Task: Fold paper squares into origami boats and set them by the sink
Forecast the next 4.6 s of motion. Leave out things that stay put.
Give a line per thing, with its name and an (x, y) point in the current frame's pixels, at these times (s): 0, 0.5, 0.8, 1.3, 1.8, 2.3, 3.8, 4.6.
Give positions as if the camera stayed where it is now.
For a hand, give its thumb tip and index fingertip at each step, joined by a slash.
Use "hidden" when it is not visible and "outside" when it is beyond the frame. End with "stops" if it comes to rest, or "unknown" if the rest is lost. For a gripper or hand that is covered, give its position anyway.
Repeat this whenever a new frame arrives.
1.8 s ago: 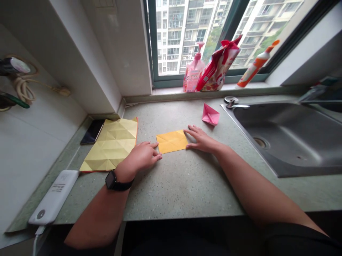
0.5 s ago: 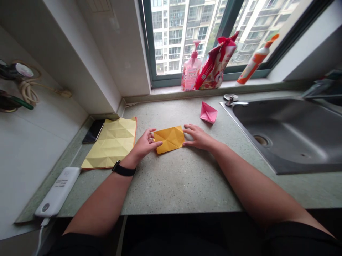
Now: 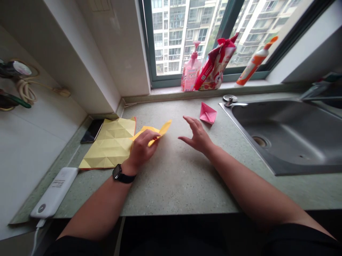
golden yellow origami paper: (156, 133) (163, 137) (163, 138) (165, 139) (164, 139) (165, 139) (167, 139) (168, 144)
left hand: (157, 139)/(159, 138) (166, 154)/(169, 147) (165, 154)/(166, 152) (168, 155)/(170, 151) (170, 156)/(175, 156) (170, 158)/(172, 160) (159, 155)/(170, 151) (156, 144)/(161, 137)
right hand: (178, 138)/(180, 117) (177, 142)/(174, 144) (178, 145)/(175, 146) (179, 140)/(174, 134) (176, 143)/(176, 141) (170, 153)/(173, 134) (176, 146)/(170, 141) (175, 152)/(168, 146)

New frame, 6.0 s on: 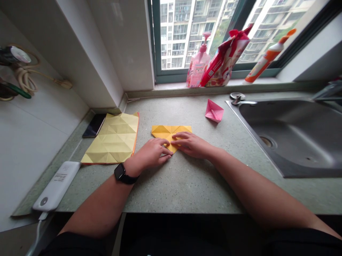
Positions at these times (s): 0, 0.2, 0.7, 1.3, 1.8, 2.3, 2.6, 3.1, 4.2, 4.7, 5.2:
left hand: (170, 157)/(173, 157) (170, 155)/(172, 156) (159, 145)/(160, 146) (152, 140)/(153, 138) (153, 140)/(150, 133) (162, 146)/(162, 148) (168, 154)/(169, 155) (173, 155)/(174, 146) (168, 144)/(170, 146) (164, 145)/(167, 143) (163, 145)/(166, 146)
right hand: (177, 148)/(169, 146) (177, 148)/(170, 146) (177, 148)/(170, 146) (177, 148)/(170, 146) (177, 148)/(170, 145) (177, 148)/(170, 145) (177, 148)/(170, 145) (178, 147)/(170, 143) (178, 145)/(175, 141) (182, 138)/(179, 140) (184, 140)/(177, 141)

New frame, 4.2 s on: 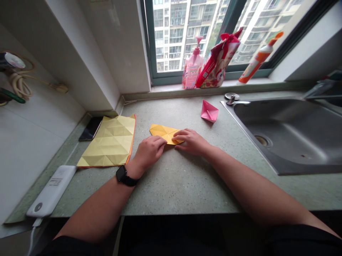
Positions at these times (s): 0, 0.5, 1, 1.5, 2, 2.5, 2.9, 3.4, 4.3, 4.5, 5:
golden yellow origami paper: (166, 134) (166, 134) (166, 135) (169, 139) (171, 136) (170, 136) (168, 137) (168, 138) (169, 145) stops
left hand: (164, 145)/(166, 147) (161, 147)/(164, 145) (160, 146)/(163, 147) (163, 151)/(166, 152) (156, 145)/(162, 146) (164, 149)/(168, 148) (160, 150)/(161, 149) (165, 153)/(163, 146) (161, 146)/(161, 144) (159, 144)/(161, 139) (157, 143)/(162, 139)
right hand: (175, 146)/(172, 142) (178, 139)/(175, 141) (180, 141)/(173, 141) (187, 138)/(177, 132) (182, 135)/(180, 136) (175, 144)/(172, 143) (178, 142)/(175, 140) (178, 143)/(174, 138) (178, 144)/(173, 143) (178, 142)/(173, 140) (179, 141)/(173, 139)

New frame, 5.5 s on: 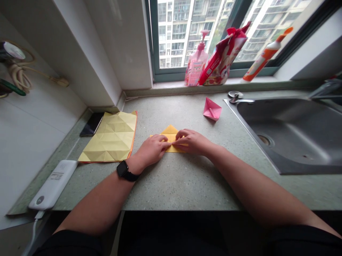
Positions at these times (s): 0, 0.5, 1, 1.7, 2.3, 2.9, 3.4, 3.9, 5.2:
left hand: (166, 149)/(172, 147) (167, 149)/(172, 149) (166, 148)/(171, 149) (165, 148)/(169, 149) (143, 144)/(148, 147) (165, 148)/(170, 147) (165, 148)/(169, 147) (157, 145)/(155, 149) (170, 154)/(172, 144)
right hand: (176, 146)/(173, 147) (181, 146)/(184, 149) (191, 140)/(198, 143) (175, 149)/(170, 146) (176, 149)/(170, 147) (176, 149)/(170, 147) (179, 147)/(178, 150) unknown

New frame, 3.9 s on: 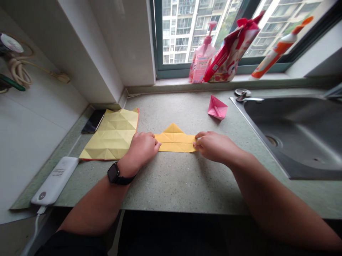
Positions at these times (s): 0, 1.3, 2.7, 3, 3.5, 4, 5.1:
golden yellow origami paper: (174, 140) (175, 139) (174, 131) (180, 134) (179, 141) (174, 137) (171, 138)
left hand: (159, 143)/(156, 148) (172, 154)/(174, 143) (171, 135)/(172, 139) (162, 138)/(163, 130) (159, 143)/(167, 138) (161, 143)/(164, 144) (159, 140)/(166, 136)

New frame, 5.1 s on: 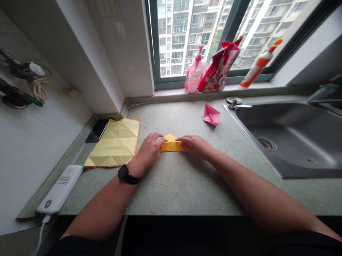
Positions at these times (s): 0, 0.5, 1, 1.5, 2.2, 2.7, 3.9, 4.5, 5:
left hand: (159, 146)/(166, 142) (169, 156)/(173, 155) (170, 157)/(175, 155) (168, 156)/(172, 155) (169, 155)/(172, 156) (168, 155)/(172, 156) (151, 147)/(144, 152) (169, 159)/(171, 157) (163, 155)/(161, 159)
right hand: (182, 145)/(174, 142) (183, 145)/(179, 141) (178, 152)/(176, 155) (177, 155)/(173, 156) (189, 154)/(190, 158) (195, 137)/(195, 141) (178, 153)/(171, 153) (178, 154)/(176, 156) (190, 153)/(194, 158)

